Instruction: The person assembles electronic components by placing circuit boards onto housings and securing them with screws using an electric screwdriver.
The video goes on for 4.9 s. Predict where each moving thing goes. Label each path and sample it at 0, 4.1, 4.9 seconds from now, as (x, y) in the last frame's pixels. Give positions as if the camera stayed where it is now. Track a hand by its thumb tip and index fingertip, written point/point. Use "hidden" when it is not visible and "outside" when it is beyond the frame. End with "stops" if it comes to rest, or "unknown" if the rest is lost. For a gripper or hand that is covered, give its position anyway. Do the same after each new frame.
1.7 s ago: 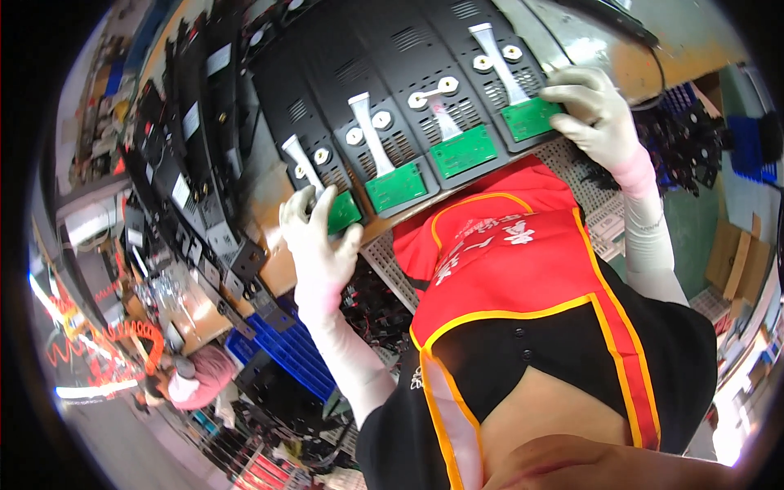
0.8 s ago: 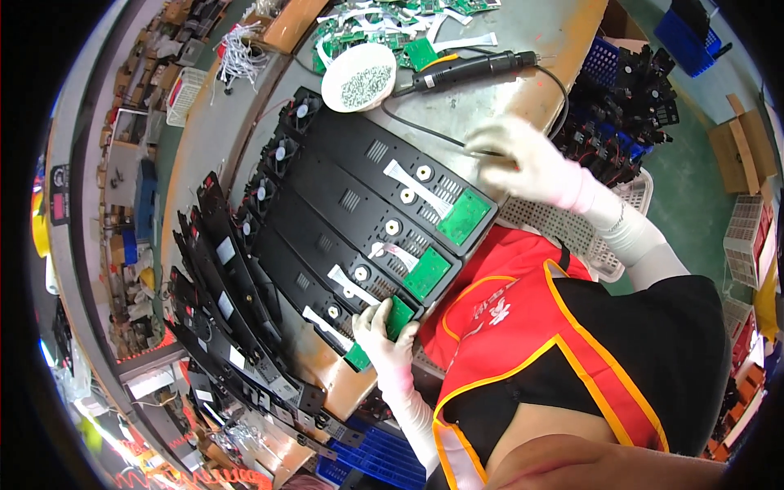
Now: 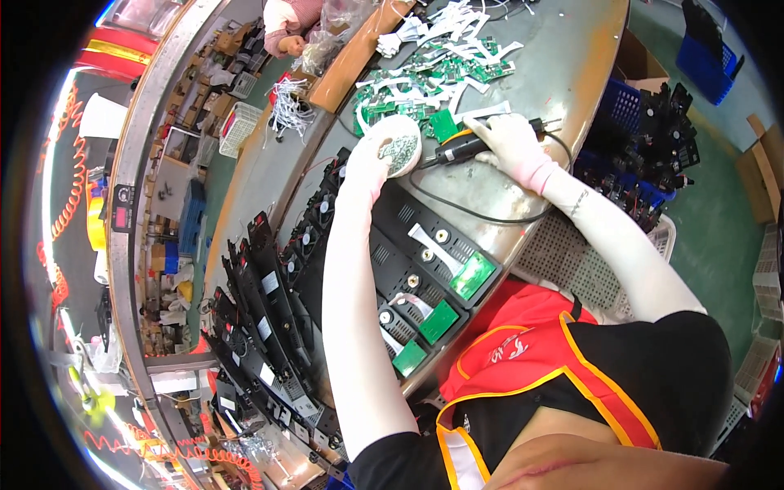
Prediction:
black and orange electric screwdriver: (484, 141) (473, 128) (494, 237)
left hand: (389, 161)/(390, 139) (241, 413)/(242, 414) (483, 292)/(500, 292)
right hand: (484, 155)/(469, 120) (485, 136)/(473, 103) (527, 229)/(500, 165)

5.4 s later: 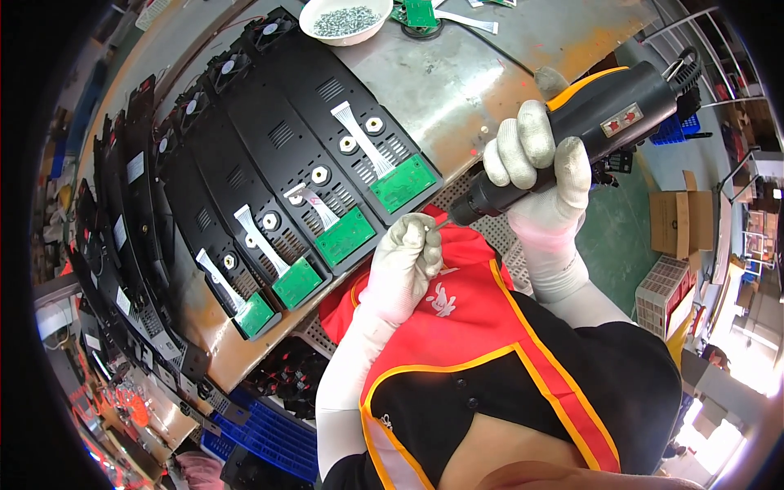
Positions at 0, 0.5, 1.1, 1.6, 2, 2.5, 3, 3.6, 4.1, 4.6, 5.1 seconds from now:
black and orange electric screwdriver: (578, 130) (571, 132) (588, 133) (594, 109) (587, 92) (565, 72) (516, 52) (494, 58) (470, 67) (462, 68) (443, 67)
small silver screw: (429, 229) (432, 225) (445, 231) (454, 191) (456, 147) (443, 136) (422, 144) hidden hidden hidden hidden
left hand: (413, 221)/(427, 224) (417, 218)/(431, 224) (433, 227)/(442, 234) (388, 206)/(396, 197) (417, 207)/(390, 172) (414, 203)/(388, 175) (415, 202)/(393, 172) (417, 201)/(395, 171) (418, 201)/(396, 173) (421, 201)/(397, 174) (420, 194)/(397, 172)
right hand: (584, 144)/(541, 68) (569, 142)/(528, 71) (598, 149)/(545, 69) (614, 105)/(580, 55) (584, 88)/(575, 43) (538, 68)/(527, 44) (447, 80)/(442, 32) (434, 91)/(422, 28) (400, 117)/(382, 60) (395, 117)/(375, 80) (391, 128)/(380, 97)

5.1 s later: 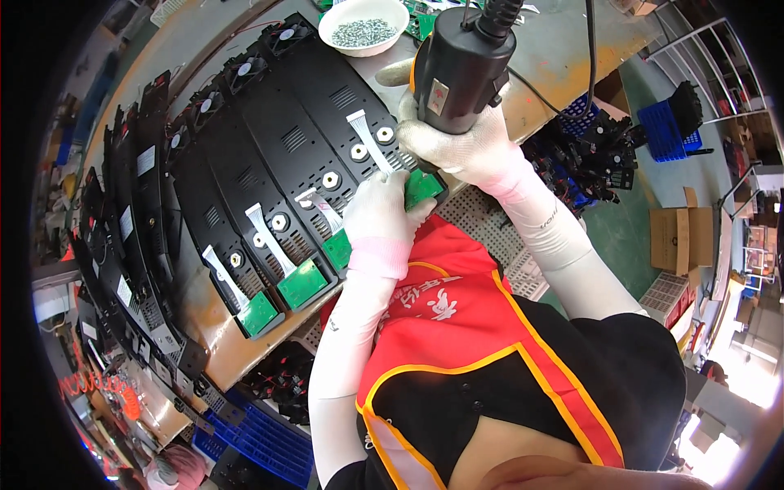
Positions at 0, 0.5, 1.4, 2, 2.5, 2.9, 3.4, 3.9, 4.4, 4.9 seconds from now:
black and orange electric screwdriver: (456, 81) (587, 95) (447, 155) (497, 146) (575, 167) (554, 162) (548, 164) (543, 160) (529, 125) (433, 80)
small silver screw: hidden hidden hidden hidden hidden (432, 245) (434, 247) (432, 239) (399, 219) (372, 202)
left hand: (427, 203)/(404, 181) (411, 225)/(384, 194) (419, 197)/(399, 172) (406, 244)/(413, 232) (421, 238)/(434, 236) (427, 248)/(436, 234) (425, 249)/(431, 242) (421, 240)/(433, 242) (402, 236)/(427, 229) (399, 229)/(424, 214)
right hand: (404, 136)/(396, 106) (532, 102)/(529, 55) (446, 182)/(445, 149) (473, 173)/(467, 151) (574, 164)/(553, 108) (535, 165)/(512, 97) (522, 172)/(507, 110) (515, 169)/(499, 97) (494, 132)/(467, 104) (375, 119)/(365, 61)

